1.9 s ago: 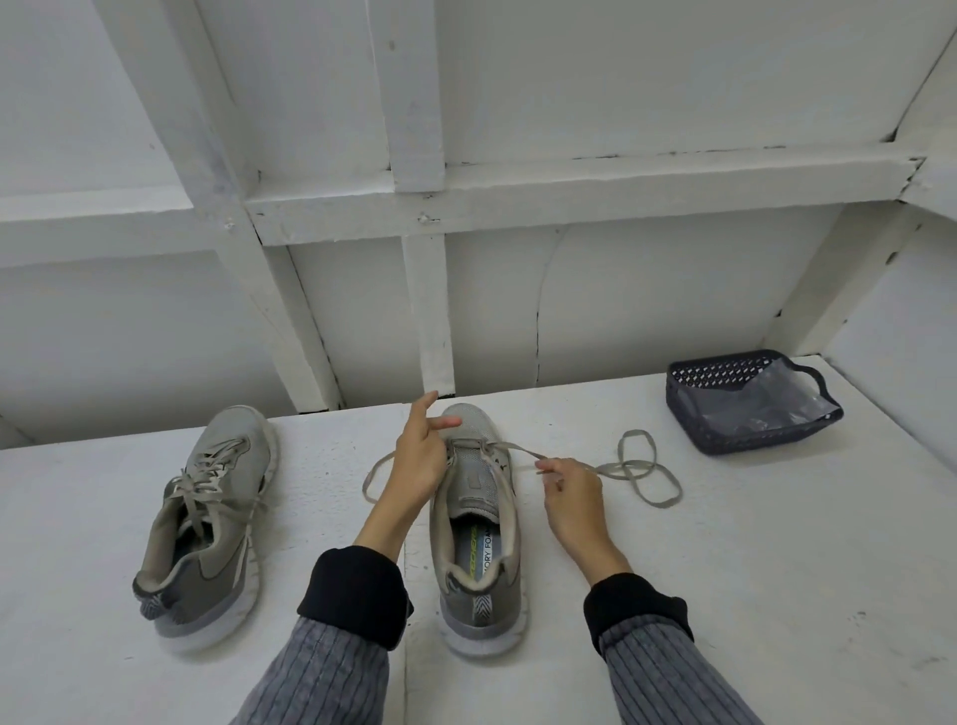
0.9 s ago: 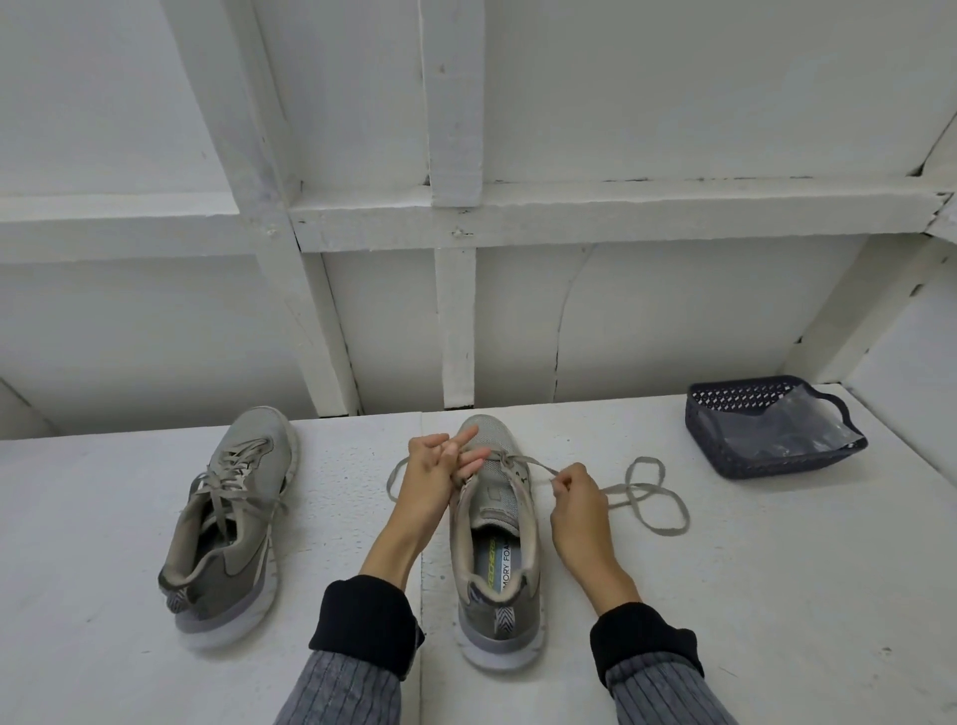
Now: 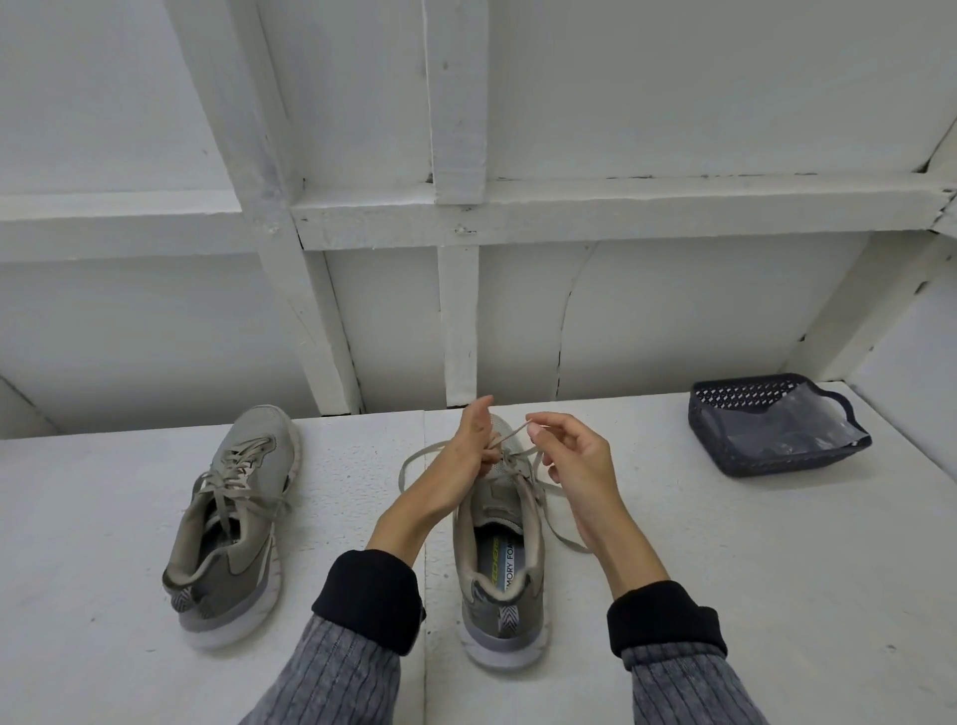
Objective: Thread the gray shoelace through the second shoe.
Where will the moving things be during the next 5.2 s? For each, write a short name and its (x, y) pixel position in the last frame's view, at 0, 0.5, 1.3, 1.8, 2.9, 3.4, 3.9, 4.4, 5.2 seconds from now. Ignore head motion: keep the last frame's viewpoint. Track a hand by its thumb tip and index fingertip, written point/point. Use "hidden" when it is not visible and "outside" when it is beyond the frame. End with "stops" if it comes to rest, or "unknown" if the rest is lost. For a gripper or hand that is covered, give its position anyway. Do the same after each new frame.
gray shoelace: (523, 444) (507, 450) (512, 451) (507, 456) (516, 425) (520, 441) (525, 445) (523, 450) (524, 455)
left hand: (484, 400)/(505, 391) (536, 451)/(499, 396) (498, 451)/(502, 395) (498, 452)/(504, 399) (422, 395)/(438, 420) (430, 409)/(442, 430) (512, 437)/(522, 448) (501, 444)/(507, 454) (512, 440)/(515, 457)
right hand: (529, 427)/(525, 417) (521, 426)/(504, 420) (528, 437)/(523, 443) (518, 453)/(515, 452) (602, 439)/(591, 433) (609, 440)/(601, 429) (536, 432)/(538, 422) (541, 435)/(534, 428) (538, 443)/(528, 446)

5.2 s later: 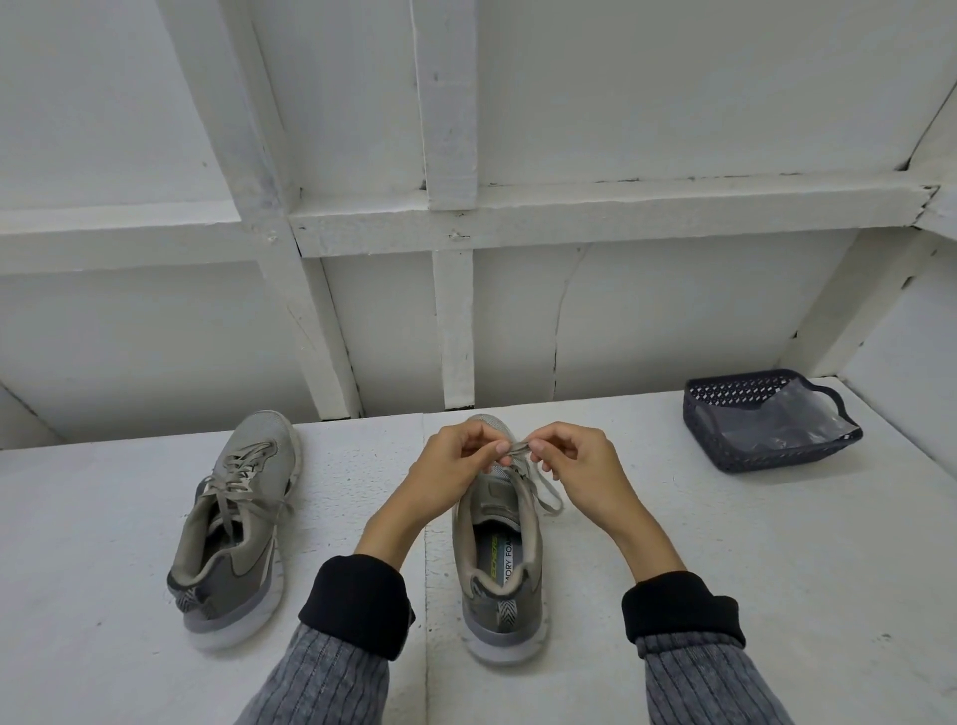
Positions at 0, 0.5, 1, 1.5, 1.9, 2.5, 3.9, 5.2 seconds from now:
gray shoelace: (520, 453) (525, 454) (535, 433) (511, 434) (517, 448) (523, 393) (504, 419) (531, 412)
left hand: (508, 438)/(511, 455) (466, 405)/(474, 435) (488, 418)/(495, 445) (497, 419)/(505, 440) (473, 452)/(486, 441) (463, 449)/(476, 443) (475, 420)/(492, 439) (467, 437)/(471, 447)
right hand: (534, 441)/(524, 444) (596, 445)/(590, 431) (601, 427)/(590, 450) (521, 421)/(513, 452) (513, 389)/(504, 415) (551, 329)/(538, 357) (518, 405)/(515, 434) (568, 398)/(562, 410)

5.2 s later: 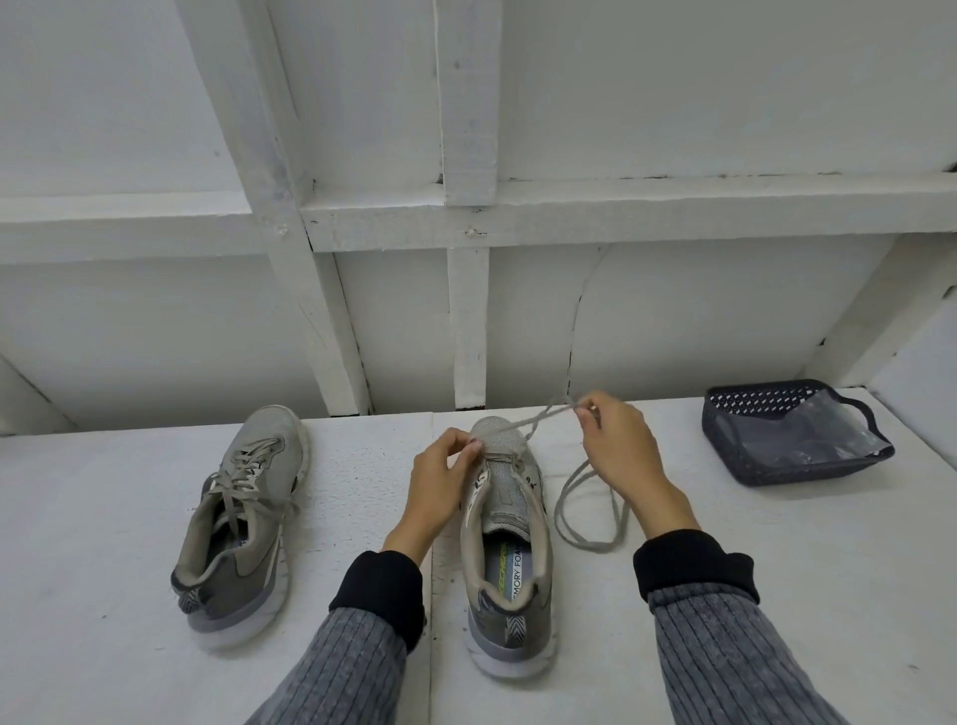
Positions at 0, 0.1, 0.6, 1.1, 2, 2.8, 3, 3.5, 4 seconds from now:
gray shoelace: (544, 417) (550, 429) (499, 441) (498, 450) (504, 437) (500, 445) (500, 445) (507, 445) (509, 458)
left hand: (478, 441)/(481, 451) (470, 441)/(474, 448) (495, 435)/(491, 438) (488, 430)/(486, 456) (492, 421)/(520, 441) (500, 429)/(515, 453) (460, 421)/(468, 444) (499, 432)/(512, 433) (498, 450)/(500, 451)
right hand: (584, 404)/(577, 416) (587, 426)/(578, 434) (521, 422)/(502, 426) (503, 425)/(493, 460) (512, 420)/(520, 441) (507, 432)/(512, 455) (535, 433)/(526, 452) (514, 431)/(513, 434) (519, 474)/(518, 462)

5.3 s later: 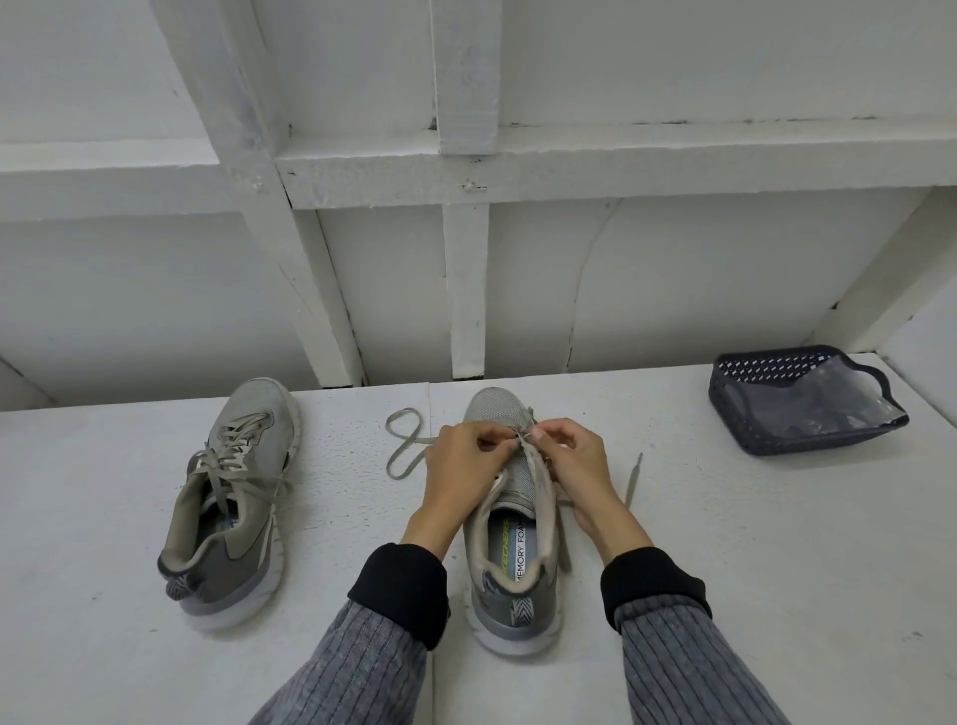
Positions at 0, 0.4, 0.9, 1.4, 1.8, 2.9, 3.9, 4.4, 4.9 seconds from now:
gray shoelace: (519, 433) (560, 456) (520, 439) (561, 457) (580, 458) (608, 462) (536, 434) (525, 417) (505, 426)
left hand: (516, 439)/(517, 437) (486, 448)/(469, 456) (482, 450)/(474, 425) (479, 456)/(479, 426) (478, 458)/(482, 426) (466, 454)/(496, 431) (493, 392)/(513, 374) (502, 410)/(515, 430) (409, 399)/(413, 403)
right hand: (535, 431)/(530, 433) (638, 447)/(631, 452) (533, 441)/(527, 445) (579, 460)/(579, 455) (652, 479)/(658, 487) (556, 460)/(546, 456) (527, 391)/(516, 399) (537, 401)/(540, 430) (533, 411)/(526, 426)

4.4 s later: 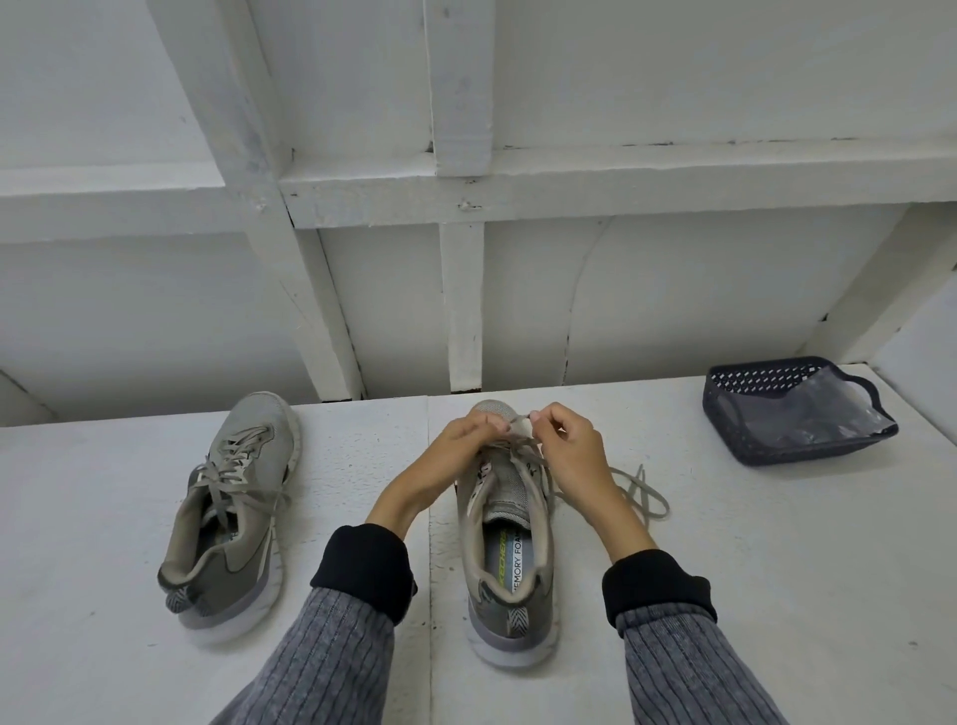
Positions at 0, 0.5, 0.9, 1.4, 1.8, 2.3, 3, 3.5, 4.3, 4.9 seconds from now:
gray shoelace: (520, 429) (501, 438) (515, 440) (500, 441) (528, 424) (537, 456) (517, 449) stops
left hand: (498, 422)/(511, 442) (407, 412)/(411, 416) (494, 419)/(499, 449) (478, 406)/(477, 438) (420, 380)/(422, 414) (461, 427)/(469, 433) (505, 451)/(476, 451) (451, 461)/(466, 464) (473, 446)/(472, 453) (385, 468)/(399, 460)
right hand: (533, 413)/(535, 441) (528, 423)/(522, 438) (532, 422)/(526, 438) (514, 408)/(500, 398) (580, 423)/(569, 451) (561, 437)/(559, 415) (521, 435)/(521, 437) (486, 440)/(487, 441) (492, 446)/(489, 446) (502, 476)/(526, 444)

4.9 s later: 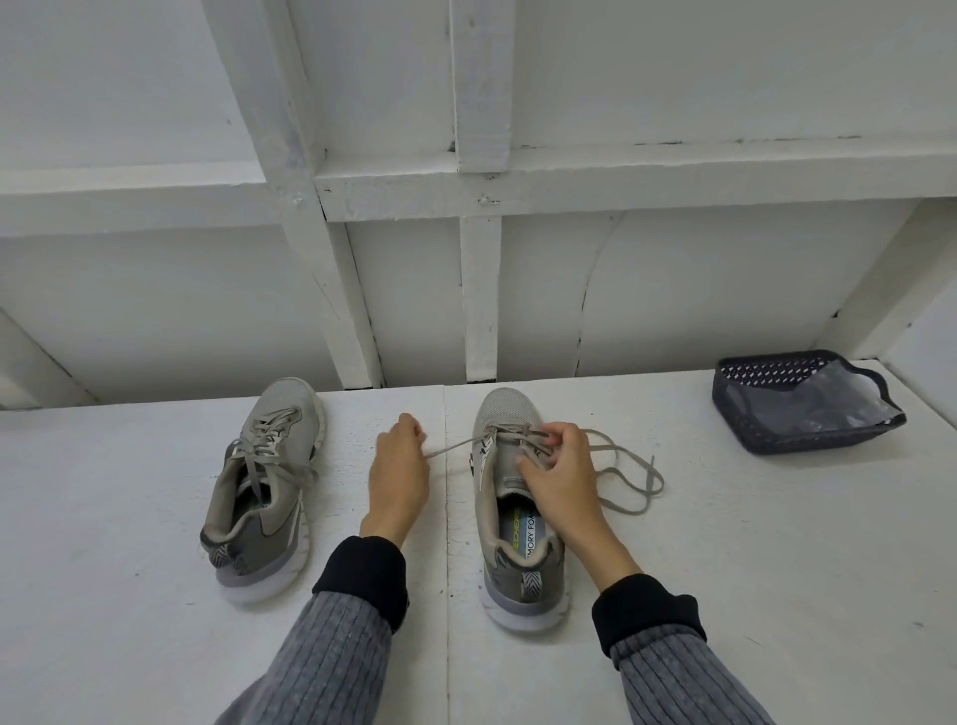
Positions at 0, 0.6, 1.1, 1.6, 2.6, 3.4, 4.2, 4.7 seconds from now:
gray shoelace: (523, 435) (533, 435) (532, 430) (517, 433) (494, 426) (502, 432) (500, 410) (532, 410)
left hand: (405, 449)/(418, 441) (408, 416)/(425, 423) (482, 430)/(485, 432) (456, 435)/(461, 423) (488, 396)/(502, 400) (477, 406)/(491, 406) (438, 395)/(447, 412) (501, 396)/(518, 384)
right hand: (516, 455)/(540, 426) (530, 452)/(539, 461) (531, 450)/(540, 460) (542, 422)/(535, 443) (554, 433)/(549, 431) (524, 413)/(519, 413) (553, 385)/(548, 410) (557, 387)/(555, 417)

